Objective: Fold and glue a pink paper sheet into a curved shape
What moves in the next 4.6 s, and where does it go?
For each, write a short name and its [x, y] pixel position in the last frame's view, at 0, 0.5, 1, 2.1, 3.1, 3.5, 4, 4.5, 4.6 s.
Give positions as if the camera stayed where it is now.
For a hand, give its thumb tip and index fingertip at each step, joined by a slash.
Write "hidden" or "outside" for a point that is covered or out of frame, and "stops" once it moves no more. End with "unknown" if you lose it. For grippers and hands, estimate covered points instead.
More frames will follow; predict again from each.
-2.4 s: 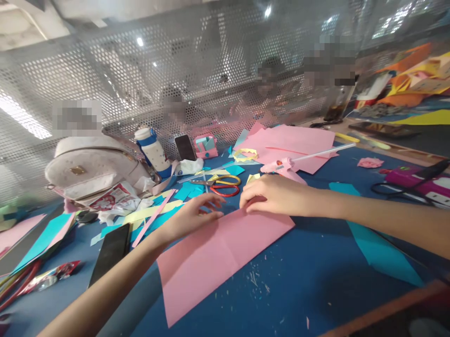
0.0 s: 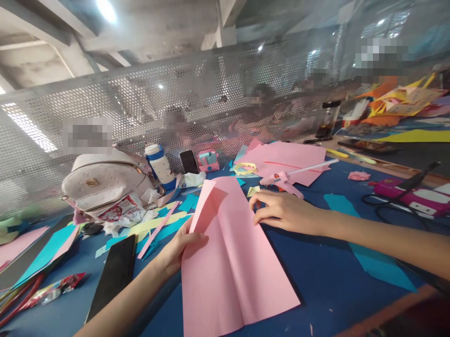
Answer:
creased pink paper sheet: [229, 253] [234, 247] [236, 259] [237, 261] [245, 259] [228, 277] [225, 292] [226, 283] [224, 280]
left hand: [208, 236]/[210, 218] [213, 228]/[212, 216] [205, 243]/[209, 238] [217, 300]/[239, 286] [220, 291]/[235, 271] [216, 268]/[222, 235] [209, 263]/[222, 239] [176, 243]/[201, 224] [178, 239]/[199, 222]
right hand: [259, 216]/[257, 226] [252, 221]/[248, 215] [257, 219]/[250, 227] [202, 245]/[188, 247] [292, 224]/[256, 221] [265, 284]/[230, 250] [252, 316]/[225, 284] unknown

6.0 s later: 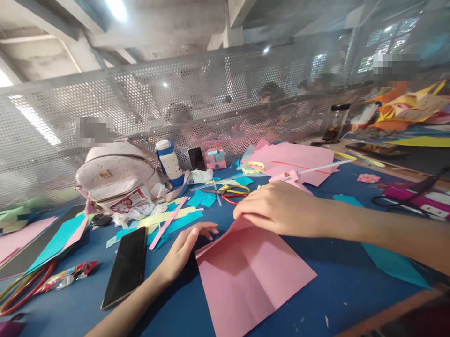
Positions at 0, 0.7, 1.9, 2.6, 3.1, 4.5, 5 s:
creased pink paper sheet: [246, 267] [241, 252] [238, 240] [242, 248] [240, 263] [245, 242] [246, 238]
left hand: [199, 226]/[216, 226] [213, 241]/[215, 239] [205, 238]/[210, 220] [215, 248]/[218, 246] [206, 238]/[210, 231] unknown

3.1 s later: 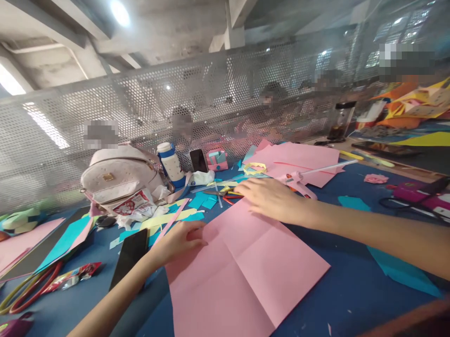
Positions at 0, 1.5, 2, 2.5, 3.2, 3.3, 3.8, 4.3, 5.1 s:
creased pink paper sheet: [239, 267] [245, 244] [246, 241] [251, 248] [251, 249] [254, 248] [262, 253] [262, 259] [254, 265]
right hand: [250, 209]/[240, 198] [261, 237]/[245, 231] [265, 236]/[246, 232] [267, 235]/[249, 232] [266, 234]/[247, 231] [268, 232]/[248, 230] [276, 222]/[262, 227] [252, 240]/[238, 231] [194, 271]/[181, 259]

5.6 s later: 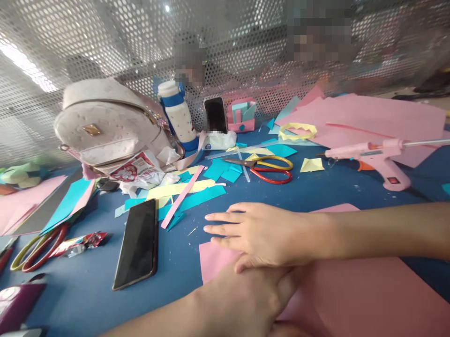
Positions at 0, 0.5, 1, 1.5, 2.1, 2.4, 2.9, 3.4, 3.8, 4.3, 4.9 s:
creased pink paper sheet: [320, 290] [311, 288] [311, 283] [280, 275] [278, 265] [285, 269] [288, 267] [283, 266] [289, 265] [281, 268] [257, 263]
left hand: outside/[316, 257] outside/[313, 259] outside/[319, 262] [277, 249]/[307, 244] [275, 229]/[274, 240] [236, 249]/[236, 258] [199, 247]/[198, 249] [283, 233]/[291, 241] [290, 229]/[299, 239] [284, 230]/[288, 245] [249, 236]/[246, 254]
right hand: [232, 270]/[215, 242] [304, 239]/[277, 221] [365, 230]/[332, 208] [310, 233]/[311, 219] [325, 219]/[337, 225] [334, 225]/[349, 233] [332, 221]/[345, 231] [334, 222]/[345, 232] [320, 223]/[324, 230] [324, 216]/[329, 223] [349, 193]/[355, 200]

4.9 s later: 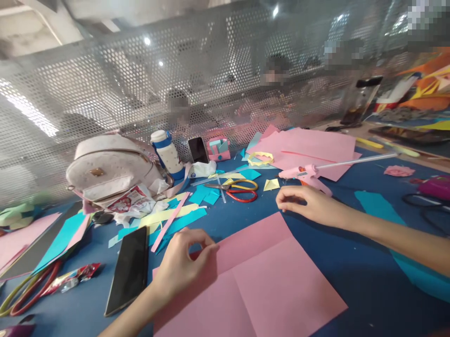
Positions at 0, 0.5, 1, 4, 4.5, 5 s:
creased pink paper sheet: [243, 281] [248, 272] [265, 268] [244, 276] stops
left hand: [213, 243]/[212, 257] [216, 234]/[219, 245] [225, 233]/[227, 243] unknown
right hand: [276, 204]/[284, 209] [248, 216]/[251, 222] [250, 216]/[255, 223] unknown

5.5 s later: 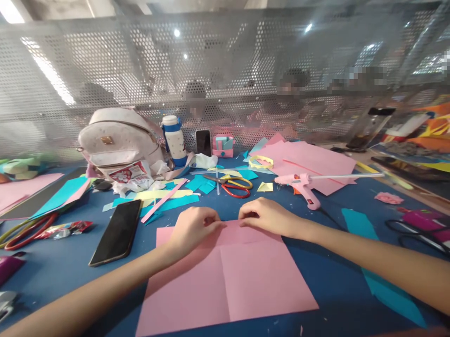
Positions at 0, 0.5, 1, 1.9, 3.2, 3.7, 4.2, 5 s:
creased pink paper sheet: [224, 267] [214, 257] [228, 250] [229, 229] [232, 239] [237, 247] [236, 260] [240, 284]
left hand: [223, 222]/[217, 230] [198, 218]/[191, 231] [207, 252]/[199, 254] [243, 293]/[257, 272] [253, 264]/[252, 258] [217, 226]/[224, 202] [218, 227]/[228, 215] [222, 249]/[233, 230]
right hand: [241, 222]/[242, 227] [263, 273]/[240, 247] [252, 224]/[254, 221] [247, 198]/[242, 198] [245, 208]/[242, 205] [252, 213]/[240, 200] [250, 221]/[243, 216] [245, 240]/[231, 220]

